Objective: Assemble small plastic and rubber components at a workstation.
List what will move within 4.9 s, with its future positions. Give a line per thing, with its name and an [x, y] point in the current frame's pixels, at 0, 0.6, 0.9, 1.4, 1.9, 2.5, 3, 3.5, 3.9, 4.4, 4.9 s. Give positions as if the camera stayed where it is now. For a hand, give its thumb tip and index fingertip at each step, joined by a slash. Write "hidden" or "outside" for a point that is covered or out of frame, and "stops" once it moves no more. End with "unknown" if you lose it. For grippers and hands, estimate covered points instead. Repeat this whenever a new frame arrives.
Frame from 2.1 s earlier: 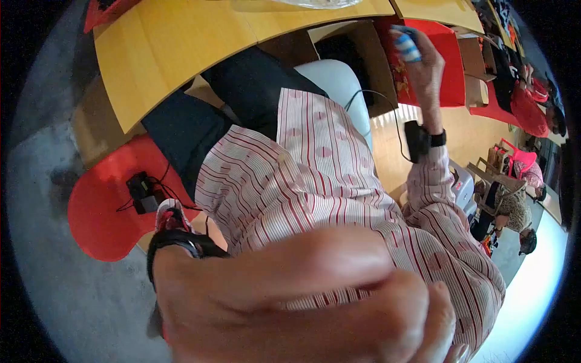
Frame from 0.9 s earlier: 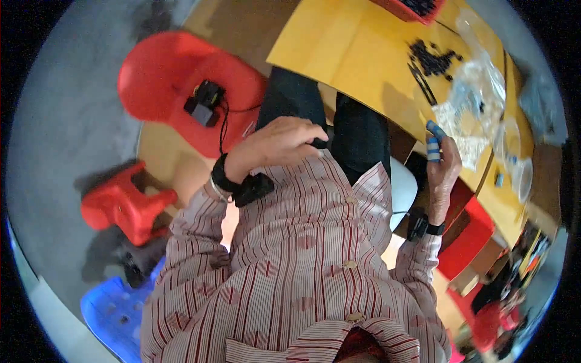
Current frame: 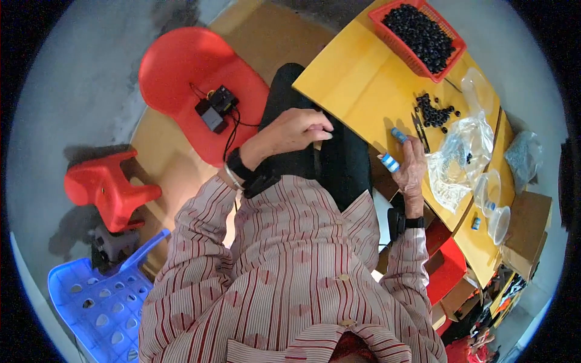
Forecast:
left hand: [328, 136]/[327, 128] [365, 184]/[361, 172] [365, 162]/[340, 154] [371, 165]/[347, 154] [367, 176]/[358, 165] [347, 147]/[334, 141] [353, 167]/[327, 159] [358, 174]/[334, 160] [349, 167]/[329, 153] [351, 147]/[339, 133] [408, 122]/[408, 119]
right hand: [385, 154]/[400, 133] [395, 148]/[402, 138] [398, 147]/[404, 139] [404, 146]/[408, 143] [408, 149]/[412, 142] [410, 151]/[415, 140] [408, 154]/[413, 137] [402, 149]/[407, 134] [397, 157]/[404, 134] [394, 159]/[400, 145] [387, 171]/[395, 151]

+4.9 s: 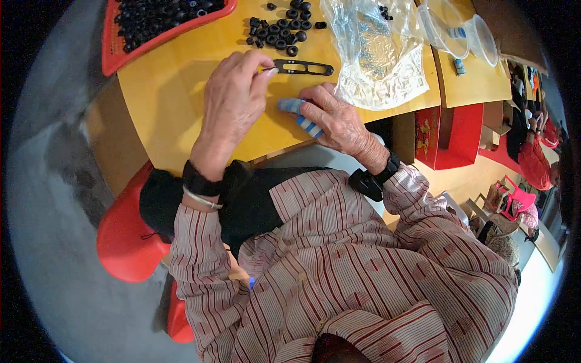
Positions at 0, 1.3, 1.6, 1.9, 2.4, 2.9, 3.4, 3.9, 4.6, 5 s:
round black plastic housing: hidden hidden [251, 97] [253, 98] [254, 97] [253, 96] [250, 97] [250, 96] [249, 97] [263, 109]
left hand: [271, 72]/[266, 68] [254, 99]/[256, 91] [260, 97]/[258, 90] [262, 98]/[260, 91] [262, 97]/[261, 91] [262, 96]/[259, 89] [258, 97]/[256, 91] [258, 97]/[256, 90] [256, 100]/[254, 89] [272, 120]/[258, 100]
right hand: [311, 127]/[295, 107] [398, 79]/[397, 56] [398, 68]/[397, 53] [394, 65]/[393, 51] [390, 72]/[390, 58] [400, 71]/[398, 56] [401, 81]/[395, 60] [400, 60]/[400, 52] [395, 54]/[397, 35] [318, 68]/[289, 46]

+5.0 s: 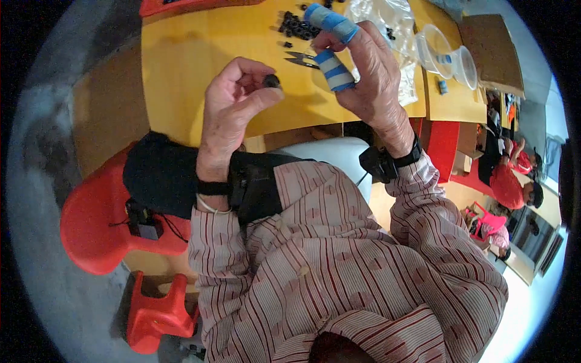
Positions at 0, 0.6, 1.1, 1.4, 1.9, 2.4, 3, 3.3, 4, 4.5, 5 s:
round black plastic housing: [271, 82] [264, 82] [264, 82] [266, 78] [261, 73] [233, 62] [249, 67] [252, 66] stops
small black plastic plunger: [288, 44] [288, 44] [288, 44] [288, 44] [288, 44] [288, 44] hidden hidden [263, 52] [262, 55] [262, 58]
small metal spring: hidden [274, 70] [272, 76] [270, 79] [262, 73] [234, 61] [251, 66] [254, 65] [259, 65] [261, 64] hidden
left hand: [279, 93]/[268, 73] [274, 95]/[262, 74] [275, 91]/[257, 75] [275, 90]/[264, 71] [263, 79]/[257, 65] [237, 70]/[232, 57] [254, 74]/[248, 60] [257, 76]/[250, 62] [261, 77]/[252, 64] [263, 76]/[253, 64] [264, 74]/[253, 64]
right hand: [332, 54]/[320, 22] [301, 84]/[284, 54] [290, 102]/[271, 74] [297, 90]/[274, 58] [307, 76]/[296, 39] [305, 47]/[299, 31] [295, 49]/[277, 34] [283, 43]/[275, 22] [275, 51]/[265, 22] [274, 54]/[265, 23] [271, 60]/[264, 28]

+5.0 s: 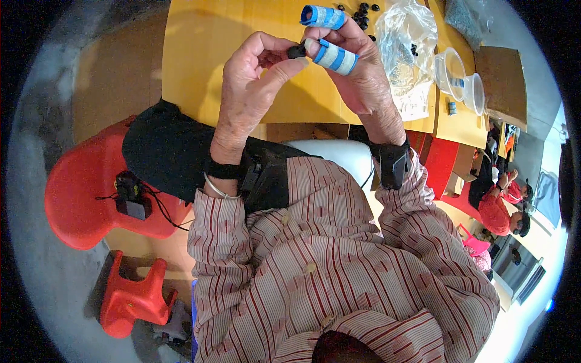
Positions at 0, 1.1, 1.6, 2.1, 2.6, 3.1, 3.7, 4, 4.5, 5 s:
round black plastic housing: [295, 52] [297, 62] [299, 64] [303, 65] [306, 65] [309, 65] [295, 75] [295, 76] stops
small black plastic plunger: [302, 46] [303, 62] [309, 65] [309, 69] [309, 72] [309, 76] [294, 87] [296, 89] [299, 87] [300, 89]
left hand: [302, 62]/[291, 50] [293, 64]/[302, 52] [295, 67]/[301, 58] [298, 71]/[303, 62] [290, 71]/[300, 63] [281, 62]/[280, 35] [278, 64]/[286, 46] [286, 72]/[295, 51] [290, 77]/[297, 53] [286, 70]/[294, 48]
right hand: [313, 50]/[311, 18] [313, 63]/[306, 37] [318, 62]/[302, 45] [314, 72]/[292, 64] [305, 78]/[286, 69] [300, 85]/[305, 59] [292, 101]/[301, 65] [291, 103]/[297, 67] stops

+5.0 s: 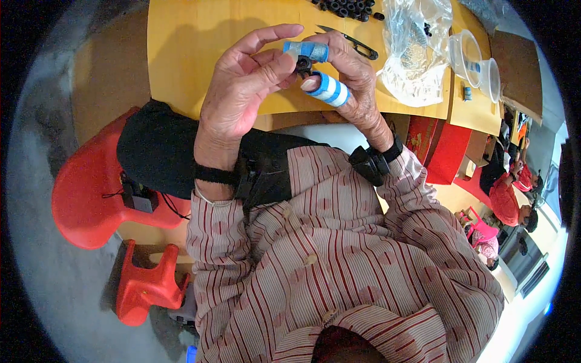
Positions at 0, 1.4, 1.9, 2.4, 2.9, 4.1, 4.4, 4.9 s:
left hand: [289, 57]/[297, 31] [297, 67]/[295, 50] [301, 70]/[298, 55] [296, 66]/[298, 52] [296, 65]/[296, 52] [327, 103]/[321, 43] [329, 102]/[322, 44] [328, 101]/[326, 46]
right hand: [299, 89]/[299, 51] [309, 89]/[307, 61] [304, 92]/[305, 62] [297, 94]/[301, 64] [297, 91]/[302, 64] [299, 92]/[302, 60] [301, 93]/[304, 61] [304, 87]/[306, 64]

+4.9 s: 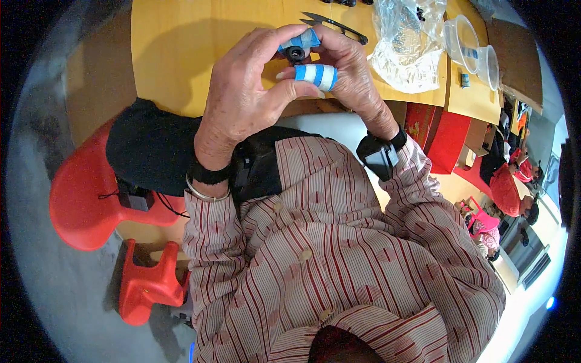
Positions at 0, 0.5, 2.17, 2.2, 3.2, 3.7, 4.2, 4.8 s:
round black plastic housing: [295, 54] hidden [289, 62] [284, 65] [291, 60] [294, 61] [294, 55] [309, 65]
left hand: [312, 89]/[306, 32] [281, 71]/[308, 58] [283, 48]/[286, 30] [275, 44]/[282, 29] [307, 95]/[297, 37] [311, 93]/[299, 37] [313, 87]/[305, 37] [311, 68]/[311, 58]
right hand: [287, 75]/[289, 52] [298, 81]/[287, 61] [284, 80]/[283, 55] [279, 87]/[280, 58] [282, 84]/[291, 53] [288, 85]/[299, 54] [289, 78]/[297, 56] [324, 61]/[311, 67]

